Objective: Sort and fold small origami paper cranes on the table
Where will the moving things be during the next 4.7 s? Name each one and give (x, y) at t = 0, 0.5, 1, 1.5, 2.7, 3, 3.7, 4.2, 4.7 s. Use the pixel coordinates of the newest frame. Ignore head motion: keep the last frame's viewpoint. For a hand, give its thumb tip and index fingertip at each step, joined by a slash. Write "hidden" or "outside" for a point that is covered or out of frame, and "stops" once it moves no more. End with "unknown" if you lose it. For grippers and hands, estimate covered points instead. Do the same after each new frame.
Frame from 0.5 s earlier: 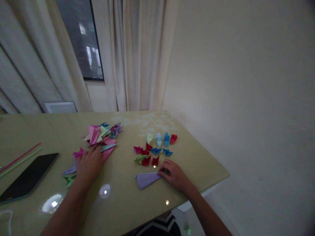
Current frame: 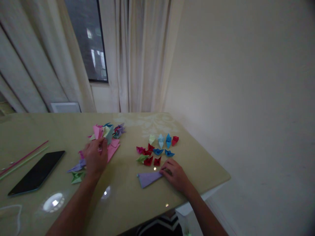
light blue paper plane: (109, 135) (161, 168) (159, 167) (153, 180) (152, 178) (151, 177) (145, 180) stops
pink paper plane: (112, 150) (112, 150) (112, 150) (112, 150) (112, 150) (114, 148) (121, 141) (144, 155) (144, 160)
left hand: (107, 141)/(106, 140) (148, 176)/(151, 173) (145, 175)/(147, 173) (147, 177)/(146, 176) (145, 167)/(144, 170) (118, 151)/(115, 151) (119, 146)/(120, 148) (142, 159)/(142, 161) (142, 164)/(142, 149)
right hand: (160, 171)/(161, 171) (166, 171)/(162, 161) (169, 164)/(169, 165) (161, 169)/(161, 170) (163, 168)/(164, 168) (164, 166)/(165, 167) (163, 166)/(163, 168) (143, 153)/(143, 156) (152, 160)/(149, 160)

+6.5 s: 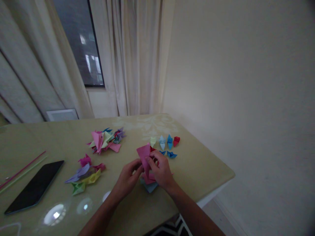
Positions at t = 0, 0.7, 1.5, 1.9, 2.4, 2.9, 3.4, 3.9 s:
pink paper plane: (145, 159) (153, 179) (153, 183) (153, 183) hidden hidden hidden hidden
pink paper plane: (115, 147) (115, 147) (117, 157) (125, 152) (153, 185) (155, 183) stops
dark red origami boat: (100, 167) (100, 167) (100, 167) (100, 167) (100, 167) (125, 160) (144, 154) hidden
left hand: (147, 166)/(148, 166) (148, 175)/(148, 174) (120, 160)/(115, 158) (119, 155)/(121, 154) (140, 167)/(141, 169) (119, 164)/(119, 163) (145, 167)/(139, 149) (130, 142)/(128, 138)
right hand: (147, 157)/(146, 160) (158, 171)/(157, 174) (160, 173)/(157, 174) (162, 171)/(159, 165) (158, 174)/(159, 176) (158, 172)/(158, 172) (164, 156)/(164, 149) (153, 138)/(153, 139)

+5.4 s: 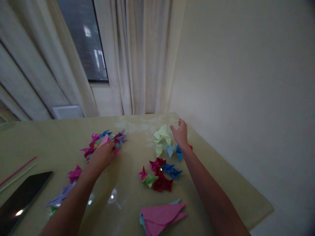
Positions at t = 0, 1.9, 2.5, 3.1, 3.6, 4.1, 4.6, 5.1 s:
pink paper plane: (104, 142) (104, 150) (142, 128) (136, 144) (155, 225) (158, 229) stops
pink paper plane: hidden hidden (101, 163) (101, 163) (101, 163) (109, 157) (134, 159) (164, 198)
left hand: (113, 149)/(115, 151) (102, 147)/(101, 151) (144, 145)/(142, 133) (146, 145)/(144, 143) (117, 152)/(115, 149) (107, 158)/(105, 159) (132, 153)/(135, 153) (127, 148)/(128, 149)
right hand: (169, 125)/(176, 118) (151, 146)/(148, 141) (139, 138)/(139, 140) (146, 151)/(147, 155) (174, 211)/(160, 205) (172, 224)/(159, 201) (179, 190)/(179, 169) (173, 188)/(175, 195)

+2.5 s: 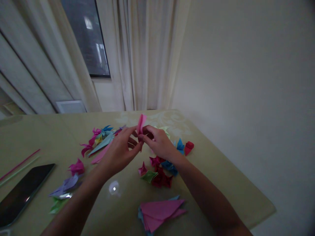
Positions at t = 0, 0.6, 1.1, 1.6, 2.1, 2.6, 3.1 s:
pink paper plane: (141, 125) (132, 142) (152, 224) (155, 227) (155, 227) (155, 227) hidden
pink paper plane: (100, 156) (100, 156) (100, 156) (110, 153) (133, 156) (163, 196) (157, 213)
left hand: (144, 142)/(142, 130) (145, 143)/(143, 139) (117, 147)/(115, 145) (108, 153)/(105, 154) (131, 150)/(134, 149) (127, 144)/(129, 145) (110, 145)/(104, 147)
right hand: (139, 134)/(139, 136) (144, 148)/(146, 153) (173, 209)/(159, 202) (170, 221)/(158, 198) (179, 189)/(179, 167) (172, 187)/(175, 192) (168, 202)/(165, 191)

